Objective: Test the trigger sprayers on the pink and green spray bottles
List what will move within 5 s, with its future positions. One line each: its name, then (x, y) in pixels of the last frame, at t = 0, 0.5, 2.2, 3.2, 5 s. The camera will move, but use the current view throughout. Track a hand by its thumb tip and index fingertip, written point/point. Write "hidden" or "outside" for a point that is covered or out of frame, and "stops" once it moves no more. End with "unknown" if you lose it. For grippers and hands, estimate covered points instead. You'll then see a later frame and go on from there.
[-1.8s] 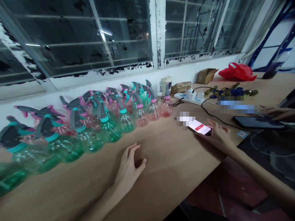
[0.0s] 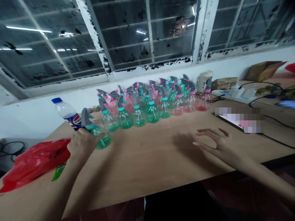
green spray bottle: (98, 134) (152, 138) (174, 132) (171, 133) (174, 132)
left hand: (106, 130)/(85, 132) (160, 141)/(143, 132) (176, 124)/(181, 123) (176, 123)/(181, 119) (180, 123)/(182, 122)
right hand: (197, 144)/(197, 136) (188, 159)/(184, 138) (167, 133)/(163, 133) (169, 134)/(163, 132) unknown

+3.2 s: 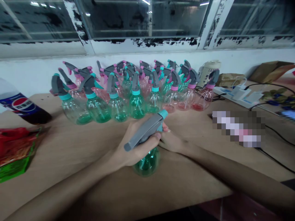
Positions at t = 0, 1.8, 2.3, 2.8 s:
green spray bottle: (147, 153) (151, 158) (154, 165) (150, 168)
left hand: (160, 136)/(168, 130) (164, 138)/(168, 136) (170, 154)/(173, 132) (163, 179)/(153, 131)

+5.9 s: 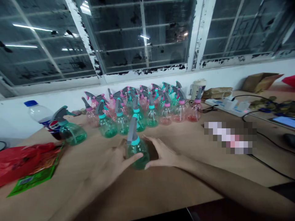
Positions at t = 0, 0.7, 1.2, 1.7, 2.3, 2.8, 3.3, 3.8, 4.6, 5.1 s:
right hand: (146, 171)/(144, 137) (141, 175)/(142, 140) (158, 133)/(156, 133) (151, 143)/(151, 136) (152, 144)/(151, 137) (152, 144)/(152, 136) (153, 143)/(152, 136) (154, 142)/(152, 134) (154, 143)/(153, 136) (154, 142)/(152, 133)

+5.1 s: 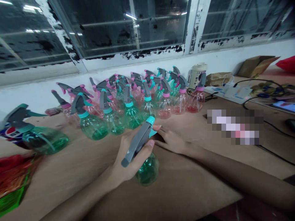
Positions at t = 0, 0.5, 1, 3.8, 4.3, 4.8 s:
green spray bottle: (146, 165) (146, 166) (147, 165) (122, 195) (21, 176) (40, 151)
left hand: (153, 142)/(160, 133) (152, 141)/(155, 142) (153, 140)/(160, 130) (125, 187)/(118, 166) (60, 148)/(55, 146) (66, 132)/(58, 131)

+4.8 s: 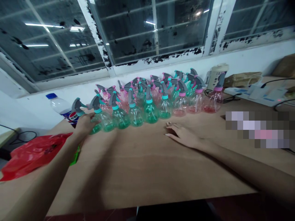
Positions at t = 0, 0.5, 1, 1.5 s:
green spray bottle: (103, 120) (109, 111) stops
left hand: (104, 118)/(98, 117) (115, 113)/(107, 108) unknown

